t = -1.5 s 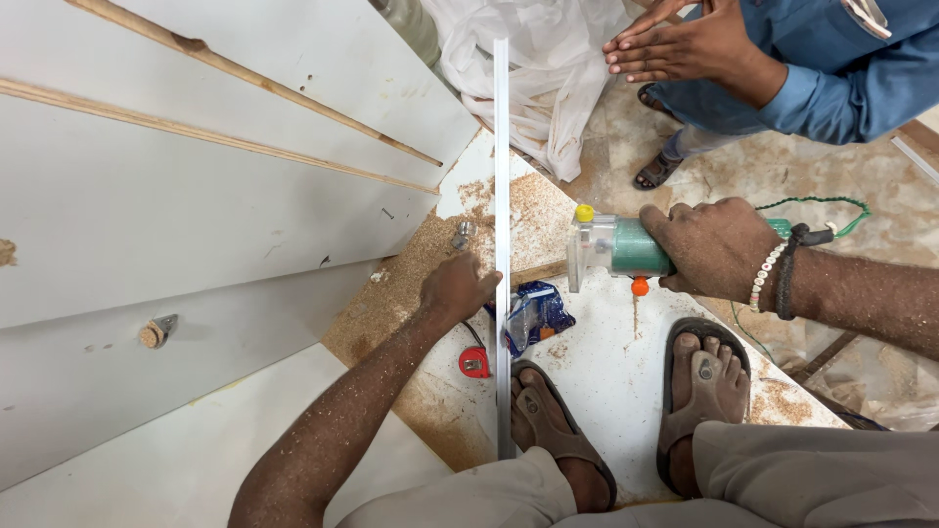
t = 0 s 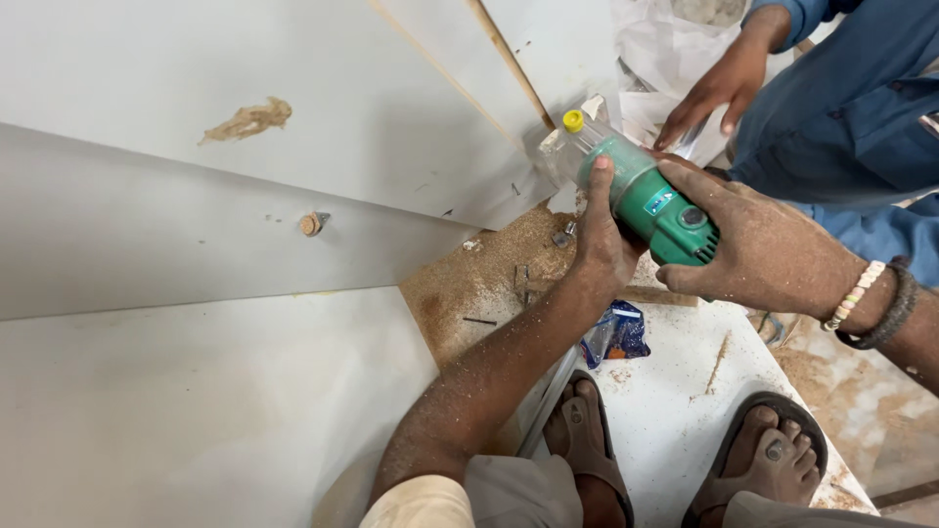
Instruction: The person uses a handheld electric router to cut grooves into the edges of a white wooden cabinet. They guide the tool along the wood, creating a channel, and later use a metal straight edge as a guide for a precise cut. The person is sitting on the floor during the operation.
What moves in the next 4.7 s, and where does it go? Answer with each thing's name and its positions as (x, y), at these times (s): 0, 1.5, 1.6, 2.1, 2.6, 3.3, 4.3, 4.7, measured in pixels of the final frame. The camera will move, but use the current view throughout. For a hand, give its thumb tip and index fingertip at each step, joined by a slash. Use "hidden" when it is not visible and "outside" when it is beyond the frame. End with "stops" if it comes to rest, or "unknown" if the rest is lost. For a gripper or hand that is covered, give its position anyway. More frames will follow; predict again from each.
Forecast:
green handheld electric router: (635, 191) (591, 179) (591, 178) (591, 181) (583, 186) (619, 228) (666, 254) (666, 262)
left hand: (595, 161)/(633, 170) (602, 165)/(616, 167) (600, 166)/(615, 168) (599, 167)/(615, 169) (593, 174)/(604, 175) (645, 224)/(620, 196) (699, 284)/(662, 213) (698, 274)/(658, 218)
right hand: (668, 278)/(671, 163) (569, 297)/(586, 191) (570, 296)/(586, 191) (576, 298)/(586, 192) (589, 305)/(595, 198) (626, 288)/(651, 216) (649, 325)/(649, 247) (654, 316)/(650, 258)

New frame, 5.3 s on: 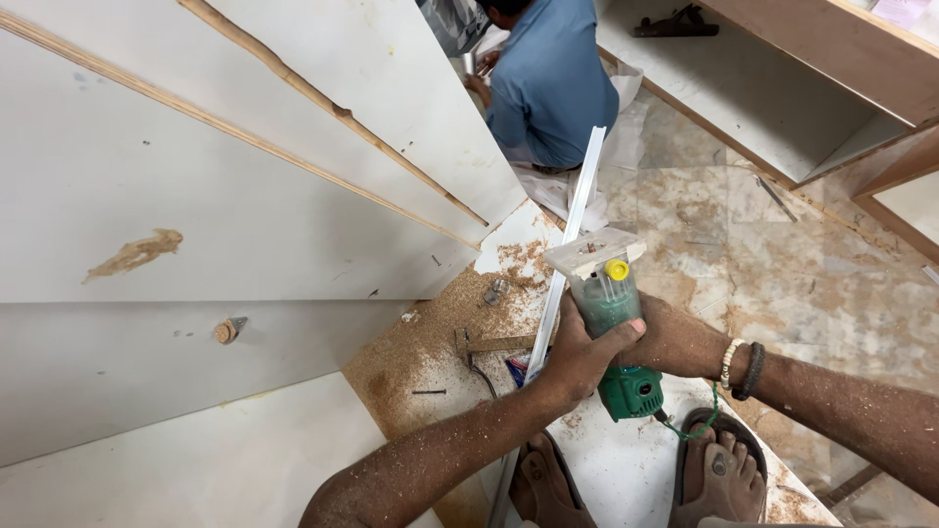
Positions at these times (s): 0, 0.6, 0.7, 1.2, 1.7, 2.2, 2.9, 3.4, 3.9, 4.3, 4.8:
green handheld electric router: (610, 315) (682, 329) (705, 342) (760, 393) (777, 410) (763, 402) (767, 407) (769, 402) (769, 410) (750, 410) (745, 405)
left hand: (636, 326)/(591, 286) (693, 373)/(641, 286) (695, 382)/(650, 307) (728, 387)/(708, 378) (740, 399)/(715, 374) (776, 402)/(757, 369) (765, 412)/(723, 389) (751, 386)/(727, 389) (750, 394)/(727, 400) (730, 381)/(717, 403) (694, 364)/(680, 367)
right hand: (606, 360)/(609, 316) (664, 355)/(671, 312) (689, 365)/(700, 323) (762, 392)/(724, 369) (809, 381)/(739, 395) (797, 383)/(737, 403) (800, 381)/(736, 399) (804, 386)/(735, 413) (800, 396)/(731, 421) (772, 399)/(716, 426) (778, 384)/(719, 414)

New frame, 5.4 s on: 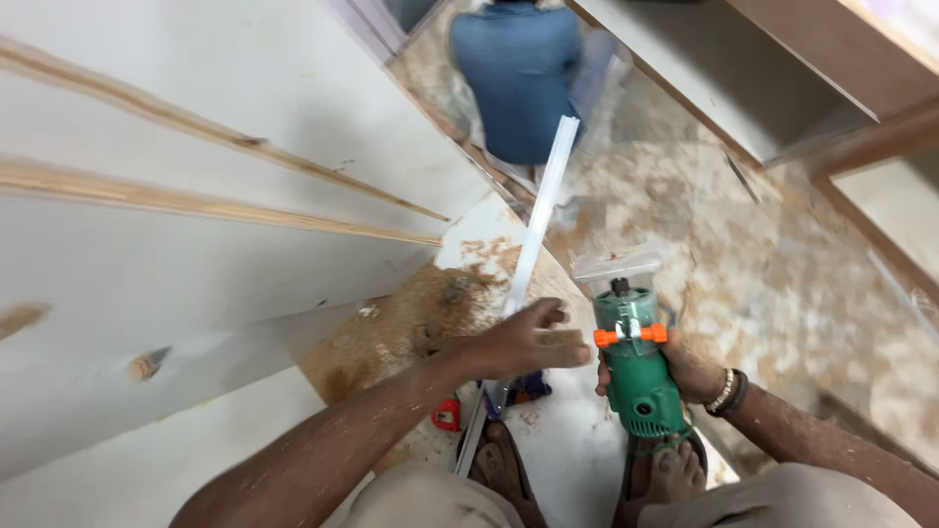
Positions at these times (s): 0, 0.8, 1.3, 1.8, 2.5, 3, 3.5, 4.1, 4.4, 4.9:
green handheld electric router: (634, 346) (618, 416) (614, 418) (611, 415) (611, 414) (612, 414) (601, 417) (572, 418) stops
left hand: (584, 356)/(560, 308) (628, 407)/(633, 385) (617, 392)/(627, 383) (612, 392)/(622, 386) (613, 391)/(625, 382) (614, 391)/(623, 384) (611, 405)/(613, 384) (597, 409)/(594, 387) stops
right hand: (682, 331)/(602, 349) (618, 451)/(605, 417) (608, 453)/(605, 433) (603, 453)/(603, 432) (604, 451)/(603, 427) (604, 451)/(600, 429) (607, 462)/(599, 436) (568, 356)/(597, 299) (532, 333)/(576, 296) (526, 326)/(560, 286)

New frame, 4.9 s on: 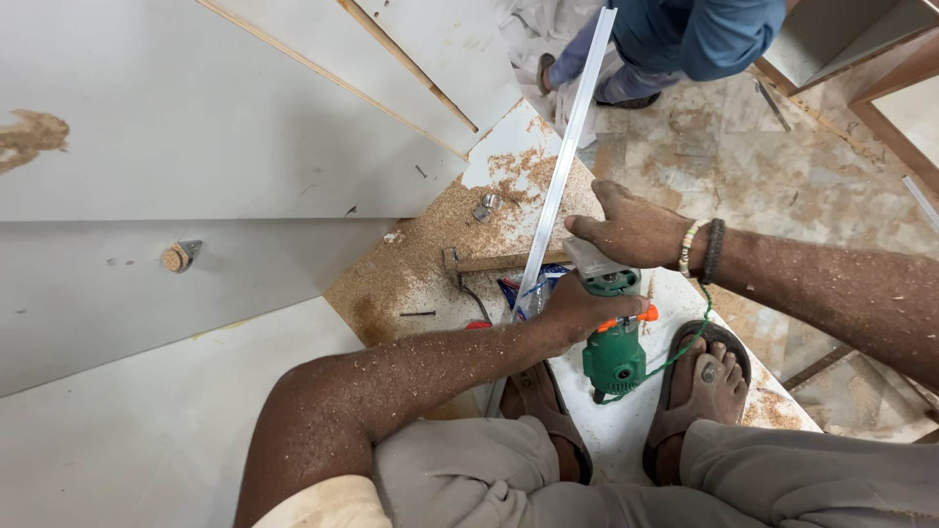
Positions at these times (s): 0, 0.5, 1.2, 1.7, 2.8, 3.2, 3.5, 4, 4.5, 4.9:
green handheld electric router: (612, 314) (611, 314) (608, 320) (603, 290) (670, 280) (679, 283) (674, 284) stops
left hand: (640, 306)/(630, 292) (641, 309)/(628, 291) (636, 309)/(625, 289) (619, 275)/(621, 254) (642, 270)/(638, 276) (649, 279)/(632, 303) (643, 278)/(639, 302) (652, 298)/(628, 279) (639, 267)/(631, 311) (649, 298)/(632, 292)
right hand: (568, 222)/(601, 184) (563, 227)/(601, 197) (595, 205)/(615, 198) (647, 261)/(622, 249) (640, 293)/(690, 262) (655, 311)/(654, 298) stops

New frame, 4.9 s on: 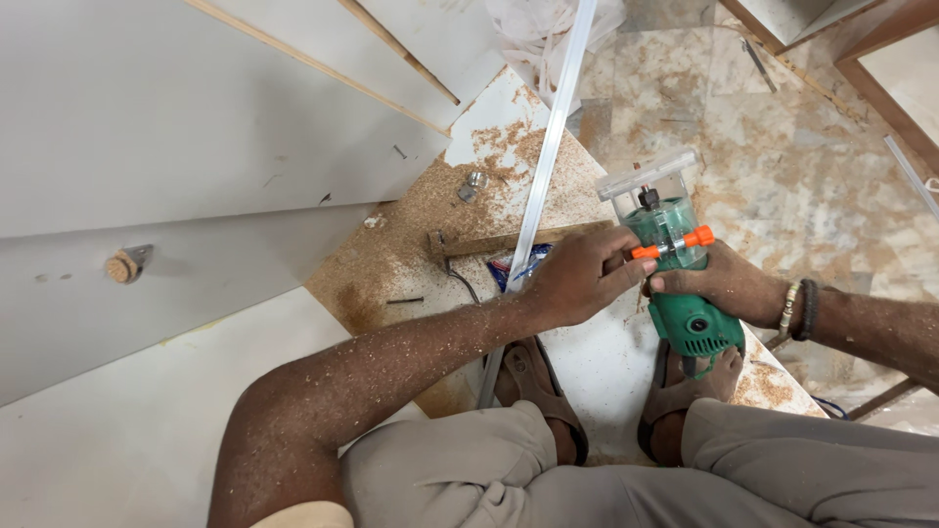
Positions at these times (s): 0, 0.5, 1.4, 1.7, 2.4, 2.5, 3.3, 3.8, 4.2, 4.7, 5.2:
green handheld electric router: (673, 258) (676, 258) (663, 251) (670, 249) (681, 270) (680, 273) (697, 234) (693, 224) (692, 226) stops
long aluminium channel strip: (537, 201) (537, 201) (537, 201) (537, 201) (534, 209) (535, 209) (602, 193) (602, 207) (600, 207) stops
left hand: (652, 269)/(632, 262) (643, 246)/(636, 283) (630, 232)/(623, 270) (642, 243)/(629, 275) (546, 227)/(518, 212) (542, 220)/(515, 209) (582, 215)/(594, 243) (585, 217)/(603, 245) (586, 216)/(596, 191) (634, 235)/(589, 201) (619, 246)/(589, 210)
right hand: (658, 285)/(648, 268) (659, 287)/(649, 269) (644, 274)/(640, 258) (647, 277)/(639, 248) (666, 299)/(659, 280) (669, 302)/(662, 283) (677, 281)/(706, 233) (679, 275)/(717, 215) (678, 270)/(713, 213) (679, 280)/(710, 219) (683, 279)/(716, 219)

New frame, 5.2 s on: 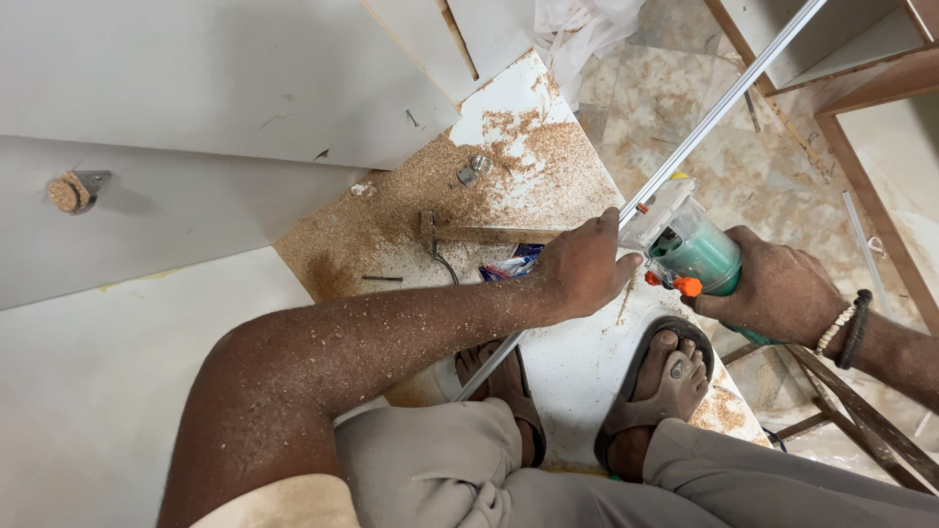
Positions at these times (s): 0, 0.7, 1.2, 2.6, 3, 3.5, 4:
green handheld electric router: (700, 257) (697, 262) (700, 262) (683, 262) (675, 242) (682, 241) (681, 237)
long aluminium channel strip: (624, 216) (620, 214) (615, 212) (502, 198) (535, 203) stops
left hand: (632, 260)/(606, 218) (619, 260)/(604, 237) (624, 255)/(606, 239) (504, 240)/(464, 238) (622, 240)/(615, 255) (647, 261)/(630, 243) (643, 226)/(632, 250)
right hand: (688, 304)/(727, 251) (682, 308)/(723, 253) (683, 307)/(723, 243) (677, 289)/(682, 249) (664, 266)/(664, 249) (664, 257)/(657, 248) (665, 247)/(656, 242)

